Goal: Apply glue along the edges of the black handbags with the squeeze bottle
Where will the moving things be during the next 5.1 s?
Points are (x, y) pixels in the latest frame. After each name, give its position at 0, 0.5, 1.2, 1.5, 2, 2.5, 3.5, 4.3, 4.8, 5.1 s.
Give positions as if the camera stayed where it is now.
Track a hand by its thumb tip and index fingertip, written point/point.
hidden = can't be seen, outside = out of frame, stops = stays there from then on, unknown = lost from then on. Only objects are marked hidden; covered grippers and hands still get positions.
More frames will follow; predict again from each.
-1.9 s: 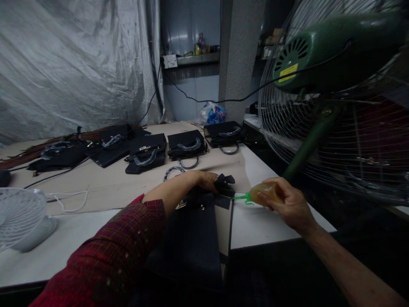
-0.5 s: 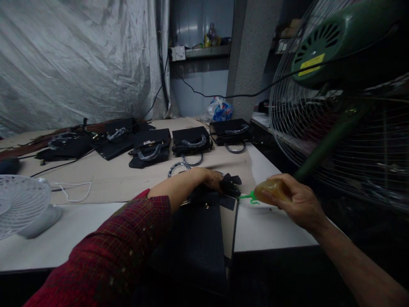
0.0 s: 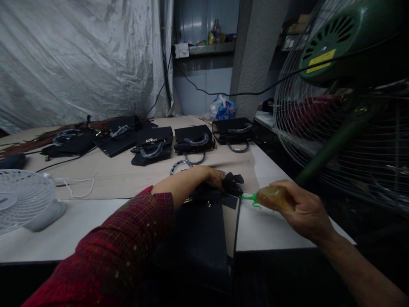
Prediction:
glue squeeze bottle with green nozzle: (273, 198) (273, 199) (275, 209) (275, 208) (275, 195) (277, 212) (275, 213) (278, 224) (281, 243) (281, 240)
right hand: (265, 196)/(269, 188) (264, 196)/(269, 189) (267, 205)/(268, 196) (267, 207)/(268, 197) (267, 196)/(271, 188) (268, 210)/(268, 199) (268, 214)/(268, 203) (274, 231)/(270, 215) (274, 239)/(269, 224) (274, 234)/(269, 220)

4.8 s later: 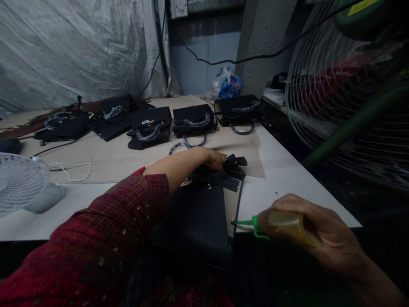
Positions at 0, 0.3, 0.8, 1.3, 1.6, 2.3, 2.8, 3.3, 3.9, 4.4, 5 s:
glue squeeze bottle with green nozzle: (285, 226) (285, 222) (281, 194) (290, 232) (291, 239) (293, 247) (291, 242) (284, 221) (322, 215) (300, 201) (272, 217)
black handbag with wrapped handles: (199, 215) (200, 214) (198, 212) (198, 211) (197, 211) (196, 211) (197, 210) (196, 211) (192, 187) (199, 172) (197, 183)
left hand: (223, 179)/(228, 176) (222, 179)/(229, 175) (222, 178)/(228, 174) (223, 177)/(227, 175) (223, 177)/(229, 174) (223, 180)/(231, 175) (223, 180)/(231, 175) (223, 179)/(229, 175) (216, 147)/(219, 149) (216, 137)/(222, 133) (216, 154)/(226, 144)
right hand: (277, 222)/(273, 207) (277, 217)/(273, 203) (275, 198)/(277, 186) (282, 230)/(278, 212) (282, 234)/(278, 217) (283, 245)/(276, 225) (285, 243)/(277, 223) (278, 218)/(277, 204) (314, 216)/(325, 197) (288, 200)/(299, 184) (267, 217)/(270, 205)

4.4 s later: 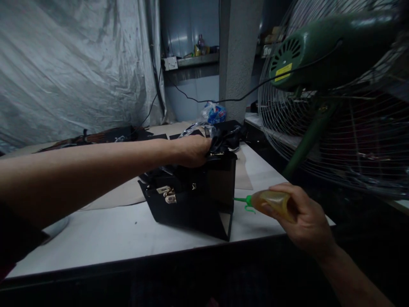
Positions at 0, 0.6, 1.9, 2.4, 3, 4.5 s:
glue squeeze bottle with green nozzle: (272, 205) (256, 222) (253, 223) (253, 223) (253, 222) (253, 250)
black handbag with wrapped handles: (195, 189) (194, 200) (193, 205) (192, 205) (193, 205) (194, 201)
left hand: (205, 160)/(211, 156) (208, 173)/(215, 164) (210, 175)/(215, 164) (209, 175)/(216, 163) (209, 175)/(218, 163) (206, 173)/(215, 162)
right hand: (263, 205)/(270, 191) (251, 222)/(253, 212) (247, 219)/(251, 212) (248, 218)/(254, 214) (249, 216)/(255, 213) (251, 251)/(247, 235)

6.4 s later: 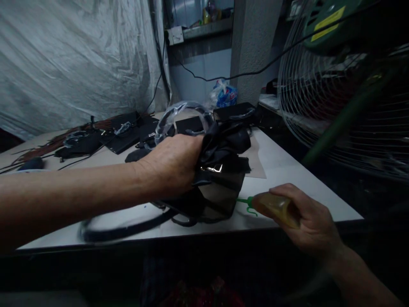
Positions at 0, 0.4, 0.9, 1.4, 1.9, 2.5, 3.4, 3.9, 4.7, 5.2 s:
glue squeeze bottle with green nozzle: (273, 206) (277, 203) (271, 200) (268, 201) (272, 202) (273, 206) (270, 215) (274, 216) (270, 215) (269, 218)
black handbag with wrapped handles: (206, 177) (203, 196) (206, 196) (208, 195) (207, 197) (202, 208) (198, 214) (195, 215) (191, 215) (191, 216)
left hand: (196, 167)/(205, 159) (186, 192)/(199, 182) (195, 185)/(204, 177) (197, 182)/(206, 172) (196, 186)/(206, 175) (197, 199)/(205, 190) (187, 211)/(188, 220) unknown
right hand: (270, 206)/(269, 195) (271, 203)/(276, 190) (265, 201)/(267, 191) (263, 201)/(262, 190) (267, 203)/(269, 190) (264, 207)/(269, 195) (266, 214)/(270, 204) (268, 211)/(272, 203) (265, 215)/(267, 205) (264, 213)/(266, 205)

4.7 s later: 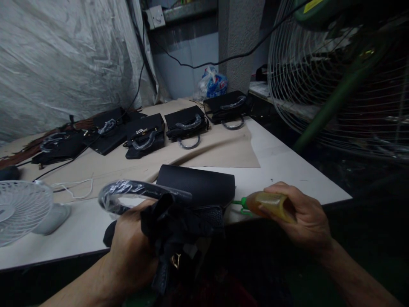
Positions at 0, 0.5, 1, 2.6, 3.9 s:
glue squeeze bottle with green nozzle: (267, 206) (266, 209) (266, 205) (267, 231) (272, 261)
left hand: (170, 224)/(174, 233) (173, 225)/(169, 237) (172, 224)/(170, 234) (171, 231)/(166, 244) (174, 228)/(165, 247)
right hand: (262, 206)/(264, 195) (261, 204)/(262, 195) (262, 203)/(263, 193) (260, 225)/(259, 209) (270, 251)/(261, 230)

